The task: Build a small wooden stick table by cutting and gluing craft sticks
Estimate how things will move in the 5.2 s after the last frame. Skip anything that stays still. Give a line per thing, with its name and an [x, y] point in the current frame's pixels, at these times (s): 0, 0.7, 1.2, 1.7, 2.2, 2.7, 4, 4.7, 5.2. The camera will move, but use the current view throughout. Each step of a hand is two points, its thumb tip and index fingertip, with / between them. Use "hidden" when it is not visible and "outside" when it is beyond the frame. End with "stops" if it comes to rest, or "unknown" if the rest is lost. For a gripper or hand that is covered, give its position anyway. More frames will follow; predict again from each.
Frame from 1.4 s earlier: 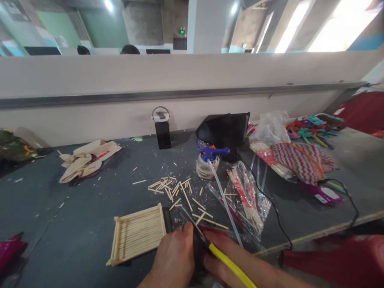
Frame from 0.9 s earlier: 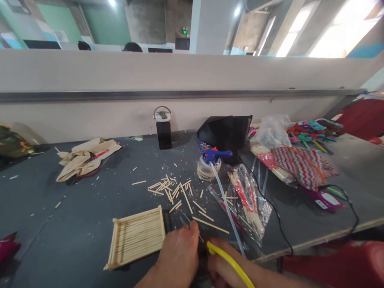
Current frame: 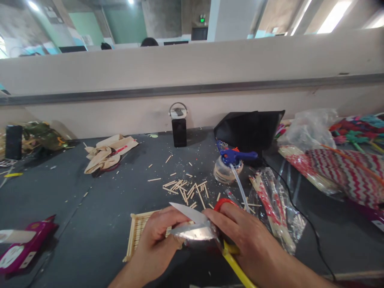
scissors with red and yellow handles: [217, 237] [217, 235] [215, 231] [216, 230] [221, 230] [220, 211] [218, 217] [229, 242] [235, 257]
thin wooden stick: hidden [167, 233] [167, 226] [166, 231] [176, 214] [186, 198] [163, 194] [160, 259] [163, 260]
left hand: [192, 225]/[197, 235] [181, 228]/[191, 237] [186, 218]/[192, 229] [180, 218]/[188, 232] [190, 217]/[194, 234] [164, 188]/[168, 192] [164, 181]/[171, 183] [163, 268]/[176, 249] [165, 270]/[175, 254]
right hand: [230, 242]/[202, 221] [229, 238]/[201, 214] [227, 231]/[202, 207] [230, 234]/[200, 211] [232, 231]/[205, 214] [203, 214]/[199, 200] [207, 220]/[199, 207] [213, 244]/[209, 226] [219, 256]/[215, 238]

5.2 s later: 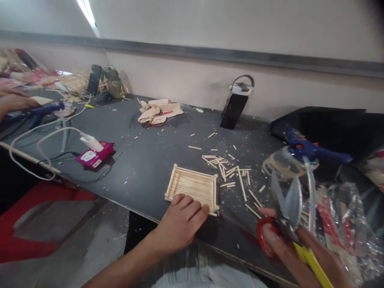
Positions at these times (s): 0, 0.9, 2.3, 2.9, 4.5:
scissors with red and yellow handles: [293, 238] [292, 234] [292, 234] [257, 196] [242, 186]
thin wooden stick: [196, 209] [197, 205] [193, 204] [205, 241] [224, 171]
blue hot glue gun: [312, 151] [312, 151] [312, 151] [312, 151] outside
left hand: [196, 216]/[208, 209] [193, 210]/[206, 206] [191, 210]/[206, 204] [191, 231]/[211, 225] [238, 172]/[241, 171]
right hand: [270, 229]/[263, 213] [268, 222]/[263, 210] [269, 222]/[263, 210] [252, 197]/[250, 181] outside

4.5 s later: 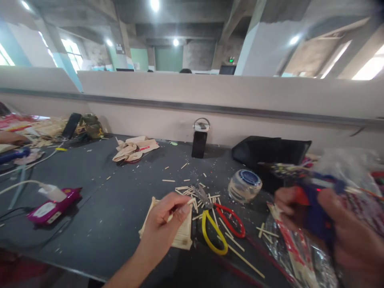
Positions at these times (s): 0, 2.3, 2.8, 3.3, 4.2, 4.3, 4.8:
thin wooden stick: [180, 208] [192, 185] stops
blue hot glue gun: [315, 192] hidden hidden [242, 200] stops
left hand: [190, 207]/[194, 205] [189, 187]/[198, 183] stops

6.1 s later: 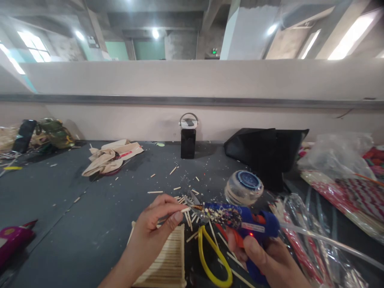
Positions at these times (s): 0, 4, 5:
thin wooden stick: [178, 213] [173, 206] [165, 205]
blue hot glue gun: [251, 222] [291, 221] [243, 213]
left hand: [183, 213]/[192, 208] [161, 212]/[160, 204] [156, 214]/[152, 209]
right hand: [243, 235]/[229, 239] [272, 239]/[271, 274] [221, 231]/[246, 273]

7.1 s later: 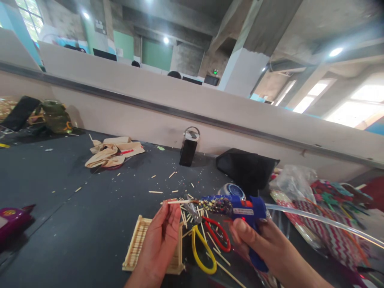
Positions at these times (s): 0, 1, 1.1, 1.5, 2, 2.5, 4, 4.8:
thin wooden stick: [177, 202] [173, 222] [172, 224] [167, 231] [139, 257] outside [154, 276] [153, 275]
blue hot glue gun: [241, 209] [234, 182] [234, 183] [238, 186] [240, 192] stops
left hand: [168, 209]/[168, 203] [165, 218]/[163, 218] [163, 220]/[161, 220] [159, 227]/[157, 228] [144, 257]/[143, 255] outside [136, 281]/[141, 271] [135, 280]/[140, 271]
right hand: [230, 219]/[244, 244] [233, 187]/[234, 182] [235, 189]/[233, 183] [240, 192]/[234, 181] [254, 221]/[248, 209] outside/[176, 285] [176, 274]/[172, 281] [175, 273]/[170, 284]

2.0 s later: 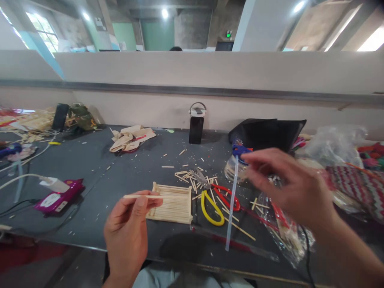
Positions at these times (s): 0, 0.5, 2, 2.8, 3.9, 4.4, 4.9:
thin wooden stick: [143, 197] [161, 221] [166, 221] stops
left hand: [146, 196]/[147, 197] [160, 224]/[159, 224] [153, 223]/[157, 218] stops
right hand: [245, 172]/[240, 162] [179, 221]/[177, 221] [183, 220]/[181, 225] [182, 219]/[179, 226] [182, 222]/[179, 227] [179, 219]/[178, 227] [178, 220]/[178, 227]

